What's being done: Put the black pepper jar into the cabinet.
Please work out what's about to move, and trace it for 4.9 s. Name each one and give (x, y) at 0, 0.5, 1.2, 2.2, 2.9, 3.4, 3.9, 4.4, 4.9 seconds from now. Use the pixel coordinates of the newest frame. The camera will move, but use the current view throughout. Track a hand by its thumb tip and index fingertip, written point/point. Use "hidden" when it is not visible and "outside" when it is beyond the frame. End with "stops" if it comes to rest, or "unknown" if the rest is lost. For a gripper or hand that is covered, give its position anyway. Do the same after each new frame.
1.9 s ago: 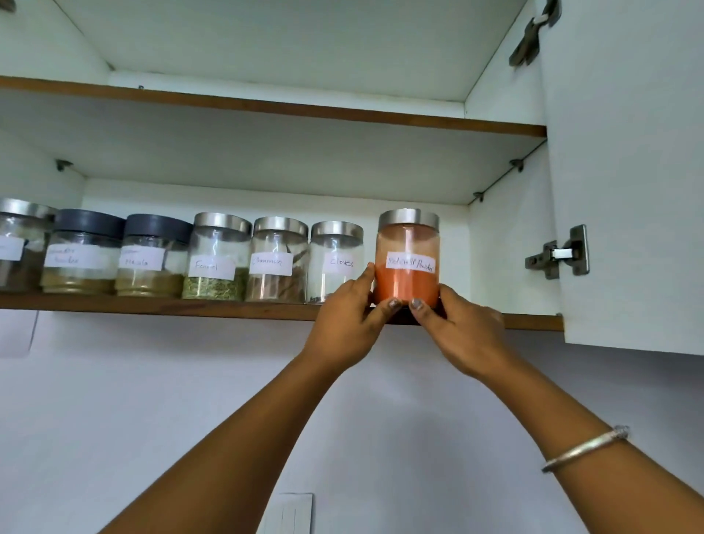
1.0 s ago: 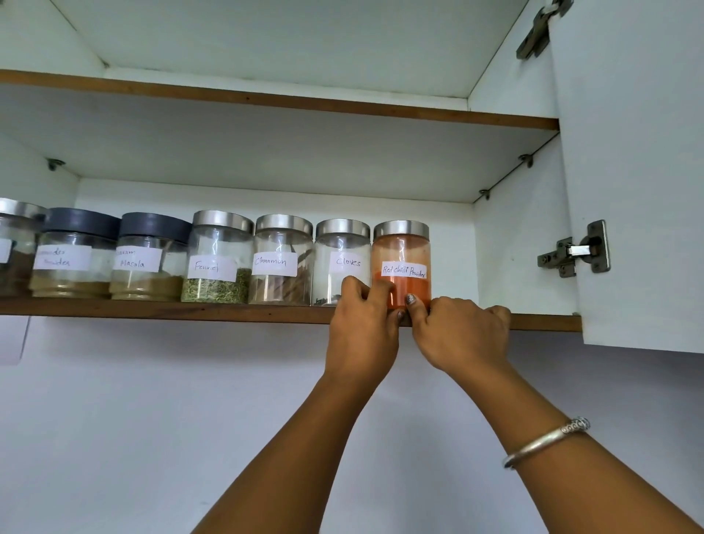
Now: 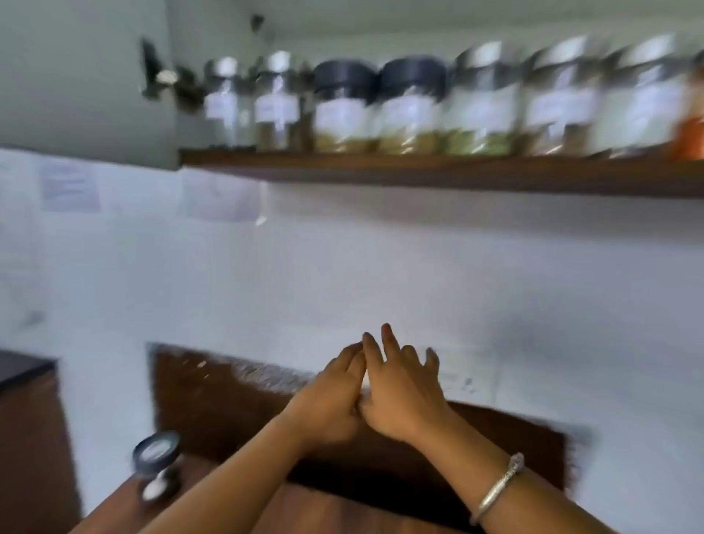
black pepper jar with dark lid: (157, 467) (157, 467) (144, 477) (249, 496) outside outside (459, 525) outside outside
left hand: (367, 406)/(373, 339) (145, 516)/(154, 461) (128, 502)/(129, 471) outside/(220, 466) outside/(347, 487) outside/(339, 482) outside/(411, 474) outside/(656, 342) outside
right hand: (357, 392)/(366, 328) (136, 518)/(154, 457) (138, 488)/(148, 474) (240, 502)/(258, 485) outside/(443, 510) outside/(430, 505) outside/(515, 482) outside outside

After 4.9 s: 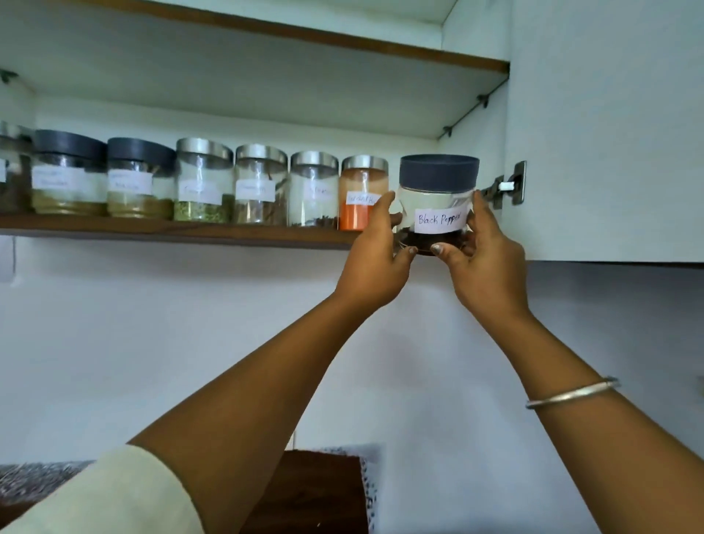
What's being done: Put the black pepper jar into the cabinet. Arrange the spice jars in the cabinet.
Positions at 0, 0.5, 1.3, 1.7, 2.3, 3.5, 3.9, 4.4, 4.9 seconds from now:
black pepper jar with dark lid: (436, 205) (427, 199) (415, 197) stops
black pepper jar with steel lid: outside outside outside outside outside outside outside outside (39, 195)
cinnamon jar with steel lid: (13, 168) (13, 168) (13, 168) (13, 168) (13, 168) (24, 171) (32, 173) (52, 188) (75, 193)
left hand: (413, 246)/(396, 188) (418, 252)/(412, 201) (424, 273)/(411, 214) (419, 292)/(415, 222) (273, 301)/(277, 221) outside outside outside (35, 164)/(34, 166)
right hand: (436, 243)/(473, 187) (433, 225)/(454, 199) (420, 251)/(441, 211) (404, 289)/(427, 220) (275, 305)/(284, 227) outside outside (14, 148)/(6, 142) (41, 163)/(40, 161)

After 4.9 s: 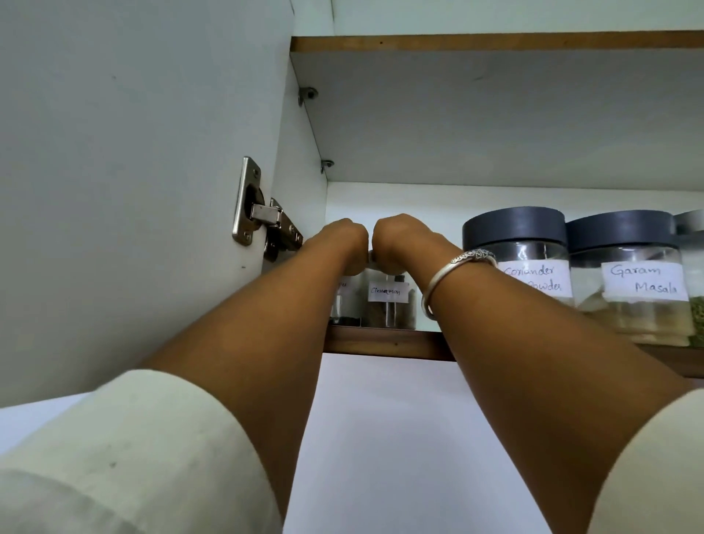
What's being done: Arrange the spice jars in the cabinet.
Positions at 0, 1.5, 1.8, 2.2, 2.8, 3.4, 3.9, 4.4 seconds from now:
black pepper jar with steel lid: (345, 294) hidden (343, 272) stops
cinnamon jar with steel lid: (389, 292) (408, 292) stops
coriander powder jar with dark lid: (519, 268) (519, 268) (517, 276) (509, 281) (460, 294) (454, 297) (463, 286) (463, 286)
garam masala jar with dark lid: (630, 277) (630, 277) (612, 280) (597, 287) (526, 297) (510, 300) (509, 300) (515, 297)
left hand: (359, 259)/(351, 261) (463, 247)/(468, 203) (533, 232)/(534, 232) (514, 217)/(529, 226) (451, 254)/(465, 259) (443, 272)/(447, 268) (427, 267)/(423, 252) (425, 263)/(419, 242)
right hand: (374, 257)/(391, 255) (474, 205)/(481, 193) (606, 223)/(604, 223) (610, 233)/(572, 229) (521, 271)/(531, 272) (521, 286)/(518, 292) (509, 285)/(485, 272) (503, 289)/(471, 254)

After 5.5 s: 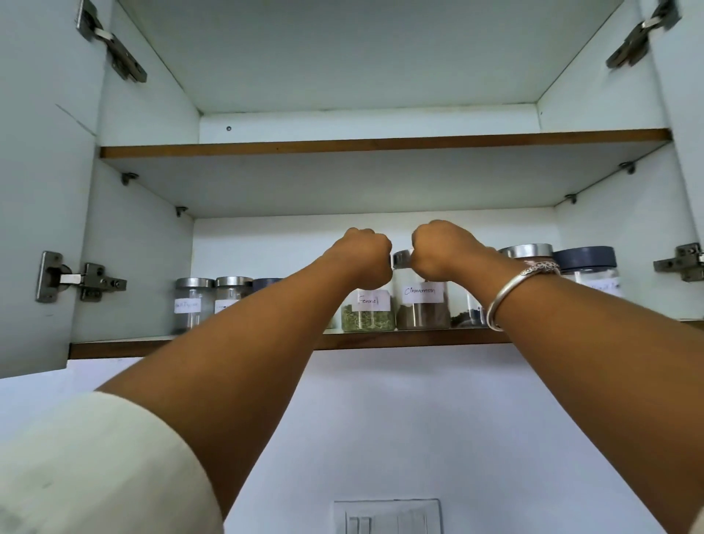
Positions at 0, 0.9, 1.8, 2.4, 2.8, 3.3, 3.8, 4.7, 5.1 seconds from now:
red chili powder jar with steel lid: (528, 257) (528, 257) (528, 257) (528, 257) (528, 257) (531, 287) (532, 290) (491, 300) (490, 303)
cinnamon stick jar with steel lid: (421, 292) (400, 296) (391, 295) (389, 306) stops
cloves jar with steel lid: (469, 303) (469, 303) (469, 303) (469, 303) (469, 303) (490, 286) (501, 291) (467, 300) (469, 306)
left hand: (377, 258)/(380, 256) (352, 267)/(366, 266) (356, 286)/(361, 281) (340, 266)/(355, 237) (396, 290)/(410, 255) (452, 281)/(463, 248) (476, 248)/(473, 251) (429, 273)/(433, 270) (428, 273)/(428, 275)
right hand: (412, 254)/(420, 255) (405, 267)/(406, 270) (394, 287)/(398, 291) (390, 294)/(379, 266) (448, 295)/(447, 257) (559, 280)/(534, 240) (534, 262)/(514, 253) (476, 279)/(481, 281) (471, 283)/(476, 285)

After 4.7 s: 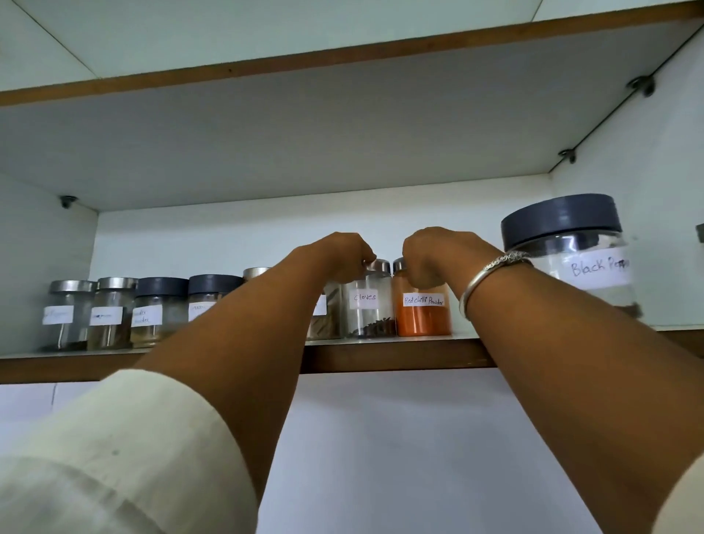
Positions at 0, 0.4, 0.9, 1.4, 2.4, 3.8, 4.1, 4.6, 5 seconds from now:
black pepper jar with dark lid: (572, 262) (572, 262) (572, 262) (572, 262) (499, 291) (475, 295) stops
left hand: (353, 264)/(367, 262) (356, 265)/(362, 269) (364, 273)/(369, 250) (434, 294)/(433, 288) (448, 317)/(431, 353) (451, 308)/(431, 347) (449, 311)/(432, 350) (446, 319)/(429, 355) (448, 312)/(434, 337)
right hand: (419, 271)/(424, 274) (417, 277)/(422, 279) (409, 281)/(395, 249) (438, 265)/(427, 241) (504, 257)/(493, 257) (493, 285)/(457, 238) (495, 308)/(462, 247) (451, 327)/(480, 281) (466, 320)/(474, 350)

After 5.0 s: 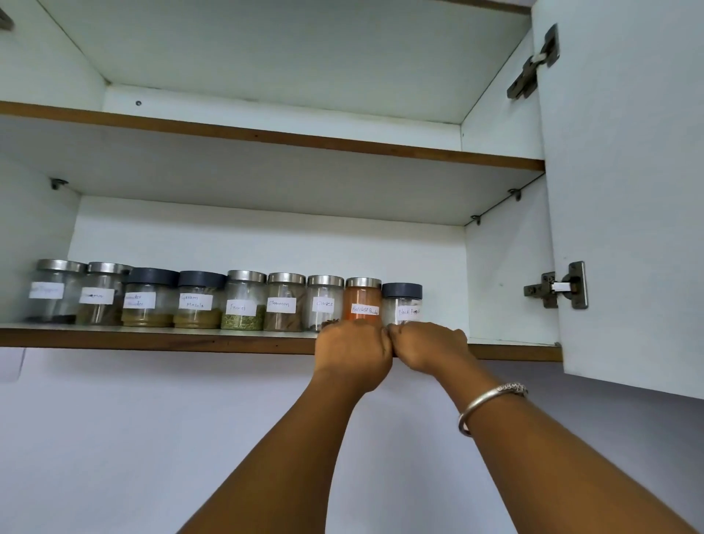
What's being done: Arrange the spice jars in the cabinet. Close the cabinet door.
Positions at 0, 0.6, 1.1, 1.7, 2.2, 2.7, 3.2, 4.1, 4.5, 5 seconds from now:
left hand: (384, 324)/(374, 338) (293, 437)/(292, 361) outside unknown
right hand: (394, 330)/(397, 348) (281, 441)/(300, 350) outside unknown

